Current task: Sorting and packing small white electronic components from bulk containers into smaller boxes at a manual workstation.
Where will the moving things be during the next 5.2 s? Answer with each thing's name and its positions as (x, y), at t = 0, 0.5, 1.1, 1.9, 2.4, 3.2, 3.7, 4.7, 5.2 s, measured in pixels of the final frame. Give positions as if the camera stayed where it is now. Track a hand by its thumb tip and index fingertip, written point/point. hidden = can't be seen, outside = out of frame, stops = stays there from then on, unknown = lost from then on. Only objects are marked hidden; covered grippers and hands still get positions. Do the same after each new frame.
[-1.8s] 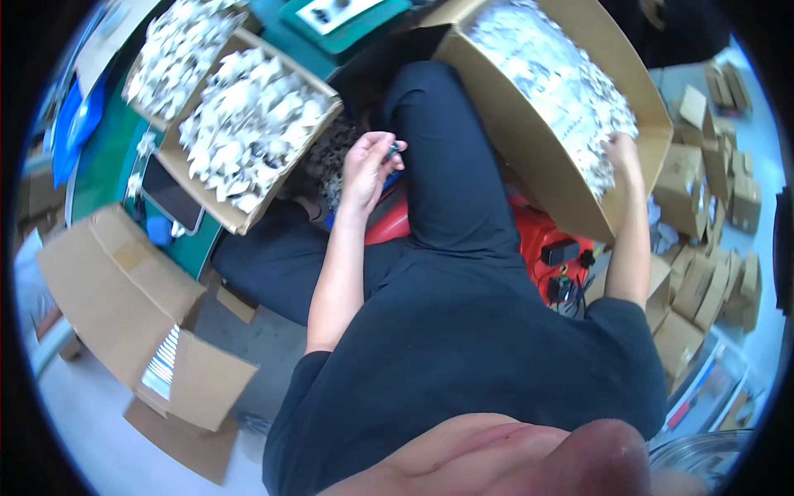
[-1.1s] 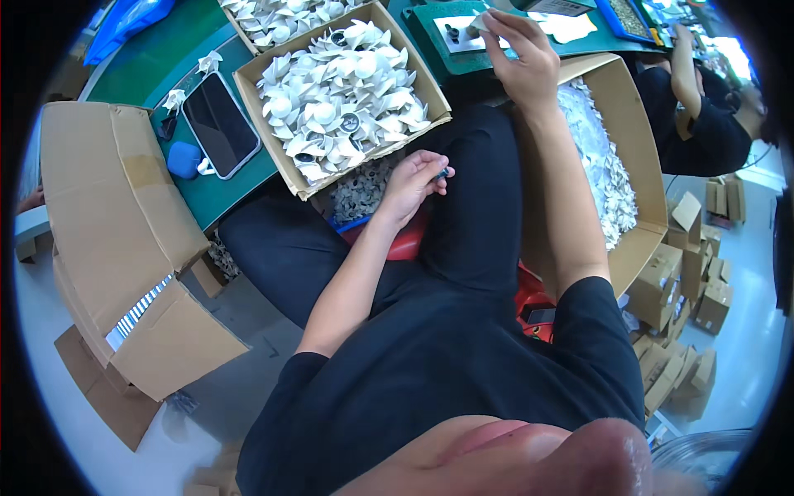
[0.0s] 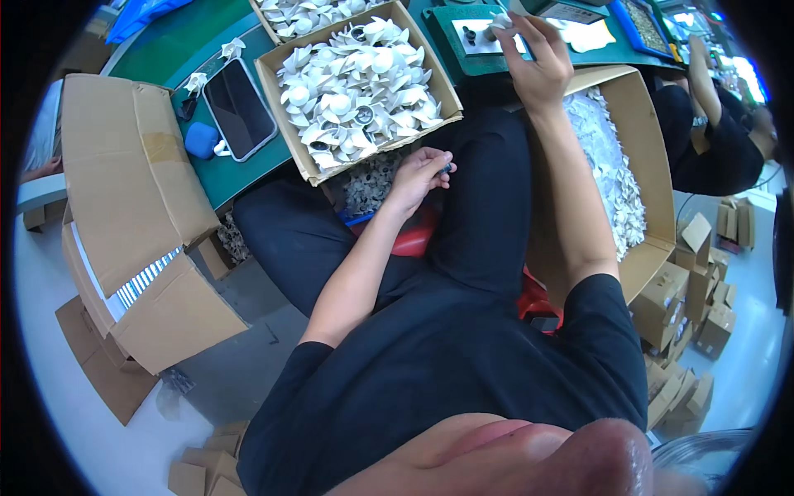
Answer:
white plastic fan impeller: (500, 22) (503, 21) (512, 26) (434, 19) hidden hidden hidden hidden hidden
white plastic fan impeller: hidden hidden hidden hidden hidden hidden hidden (553, 63) (491, 26)
small dark metal ring: (447, 167) (451, 165) (448, 168) (449, 162) (451, 167) (481, 75) (497, 23) (497, 23) hidden
right hand: (495, 35)/(499, 21) (505, 32)/(508, 20) outside (448, 31)/(467, 6) (452, 170)/(450, 155) (486, 24)/(496, 23) (610, 234)/(610, 226) (578, 70)/(565, 58) (499, 13)/(502, 32)

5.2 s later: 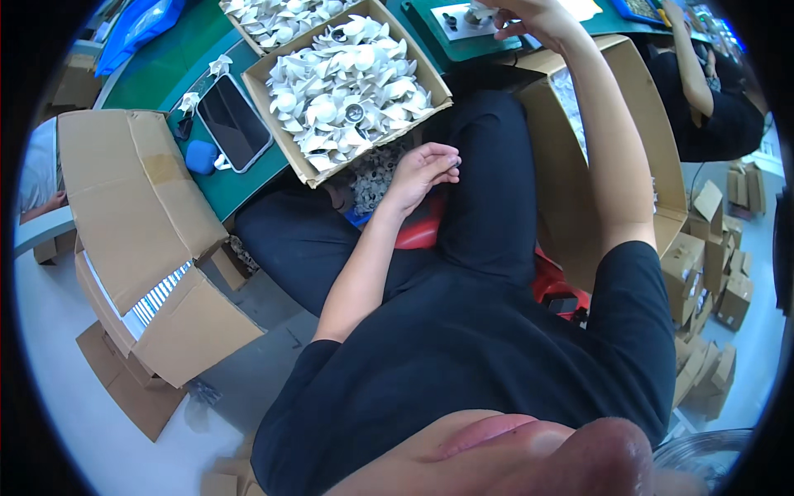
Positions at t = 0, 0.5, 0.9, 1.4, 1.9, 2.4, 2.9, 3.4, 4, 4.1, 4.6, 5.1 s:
white plastic fan impeller: (479, 12) (479, 5) (476, 38) hidden hidden hidden hidden hidden hidden hidden hidden hidden
small dark metal ring: (457, 161) (451, 156) (457, 152) (449, 155) (482, 19) hidden hidden hidden hidden hidden hidden hidden
left hand: (452, 158)/(456, 154) (445, 148)/(449, 148) (450, 141)/(454, 141) (445, 151)/(457, 134) (460, 148)/(475, 147) (418, 209)/(422, 215) (429, 194)/(431, 190) (456, 181)/(455, 179) (464, 210)/(461, 203) (461, 217)/(459, 208) (456, 229)/(451, 224) (440, 227)/(437, 221)
right hand: outside/(490, 17) (503, 3)/outside (459, 44)/(482, 11) (454, 170)/(444, 149) (488, 11)/outside outside (633, 89)/(629, 95) (663, 67)/(656, 68) (667, 79)/(652, 68) (664, 82)/(649, 70) (633, 176)/(634, 168) (604, 91)/(605, 75)

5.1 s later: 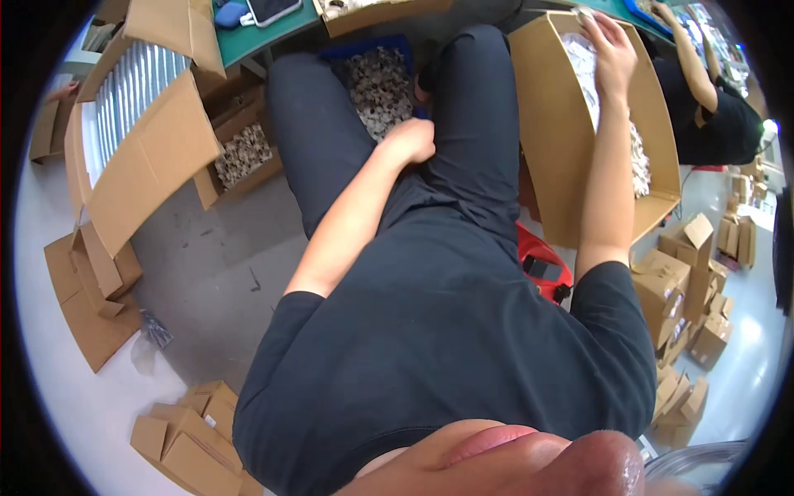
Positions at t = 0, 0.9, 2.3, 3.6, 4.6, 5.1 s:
small cardboard box: (378, 10) (378, 10) (370, 8) (318, 118) (330, 114) (354, 133)
left hand: (425, 141)/(423, 139) (424, 135)/(425, 132) (411, 94)/(411, 85) (295, 183)/(313, 141) (314, 142)/(316, 119) (337, 145)/(347, 141)
right hand: (591, 21)/(593, 13) outside outside (513, 92)/(513, 88) (400, 97)/(390, 85) (377, 92)/(377, 97)

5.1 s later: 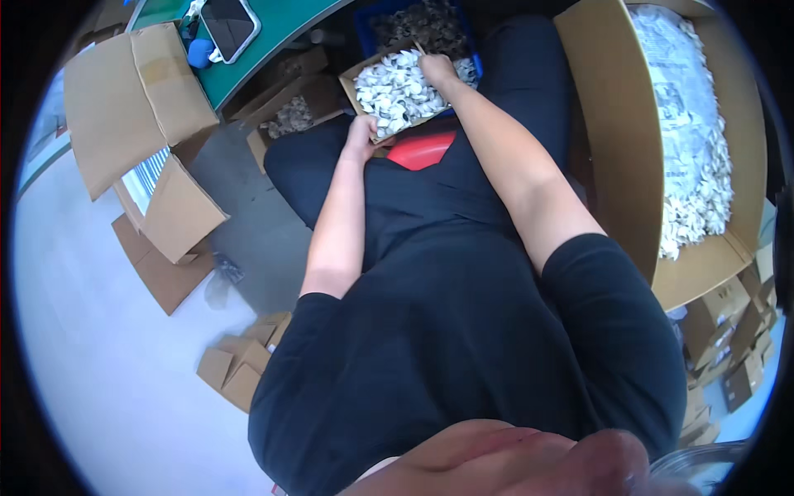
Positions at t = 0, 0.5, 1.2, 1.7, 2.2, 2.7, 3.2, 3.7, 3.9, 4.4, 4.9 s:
small cardboard box: (399, 92) (368, 97) (405, 48) (423, 82) (388, 78) (439, 82) (455, 76) (446, 81) (449, 91) (430, 119) (423, 123)
blue plastic bin: (419, 31) (419, 31) (419, 31) (419, 31) (419, 31) (397, 79) (410, 98) (405, 116) stops
red plastic stool: (421, 151) (421, 151) (421, 151) (408, 182) (408, 211) stops
left hand: (366, 125)/(378, 117) (358, 131)/(362, 119) (384, 103)/(411, 110) (401, 197)/(401, 201) (396, 225)/(393, 227) (411, 129)/(407, 121) (427, 161)/(427, 159) (417, 106)/(409, 90) (408, 100)/(396, 84) (396, 99)/(393, 93) (402, 97)/(402, 92)
right hand: (408, 58)/(411, 61) (394, 61)/(394, 67) (429, 13)/(431, 16) (450, 25)/(446, 31) (426, 61)/(424, 63) (469, 83)/(469, 84) (486, 81)/(485, 79) (479, 81)/(477, 76) (481, 99)/(481, 98) (446, 127)/(454, 130) (430, 121)/(443, 122)

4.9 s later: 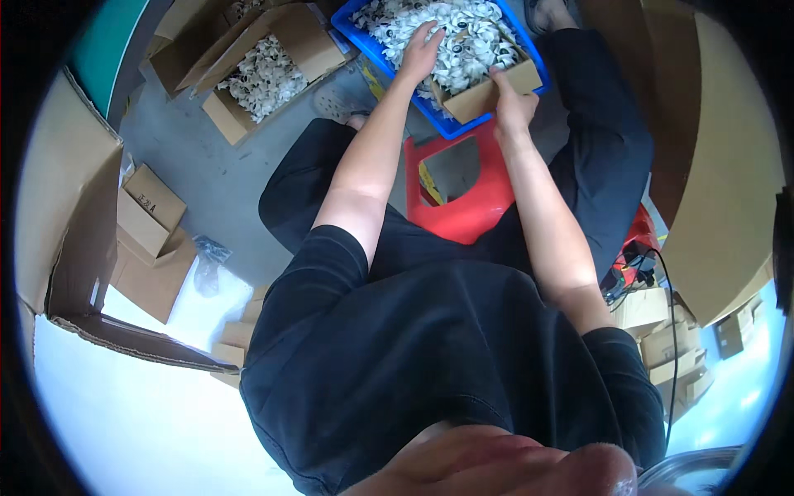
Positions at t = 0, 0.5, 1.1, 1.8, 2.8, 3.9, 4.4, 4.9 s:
small cardboard box: (481, 72) (480, 72) (485, 72) (494, 75) (470, 58) (462, 128) (481, 140) (444, 170)
left hand: (440, 33)/(435, 25) (421, 30)/(419, 24) (422, 33)/(418, 24) (428, 49)/(416, 40) (436, 69)/(445, 73) (382, 104)/(389, 96) (426, 181)/(404, 131) (388, 242)/(362, 177)
right hand: (495, 73)/(507, 74) (484, 56)/(514, 76) (483, 54)/(524, 78) (490, 51)/(533, 81) (497, 52)/(521, 51) (509, 107)/(489, 103) (608, 70)/(606, 51) unknown

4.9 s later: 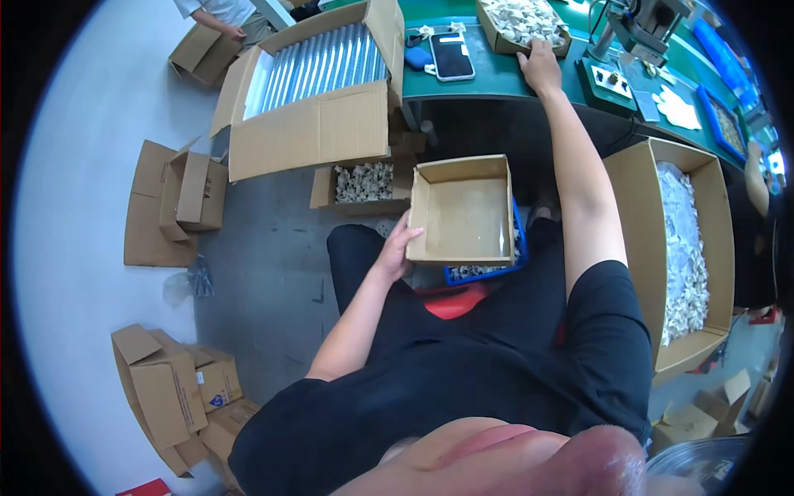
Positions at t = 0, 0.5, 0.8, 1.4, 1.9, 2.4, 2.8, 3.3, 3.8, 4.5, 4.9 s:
small cardboard box: (462, 211) (420, 216) (371, 229) (432, 259) (471, 253) (497, 281) (467, 254) (486, 240) (479, 235) (442, 250) (476, 244)
blue plastic bin: (484, 248) (484, 248) (476, 224) (472, 206) stops
left hand: (421, 231)/(422, 208) (378, 236)/(384, 221) (337, 252)/(353, 243) (402, 263)/(397, 237) (434, 262)/(431, 249) (250, 381)/(304, 320) (275, 460)/(322, 457) (345, 394)/(361, 355) (377, 320)/(348, 298) (398, 280)/(379, 264) (449, 250)/(450, 250)
right hand: (519, 52)/(528, 41) (536, 154)/(540, 151) (489, 270)/(491, 266) (486, 254)/(488, 259) (495, 261)/(492, 257) (501, 259)/(499, 247) (498, 263)/(502, 247) (501, 258)/(508, 244) (500, 250)/(503, 235) (479, 247)/(480, 244) (492, 260)/(502, 252)

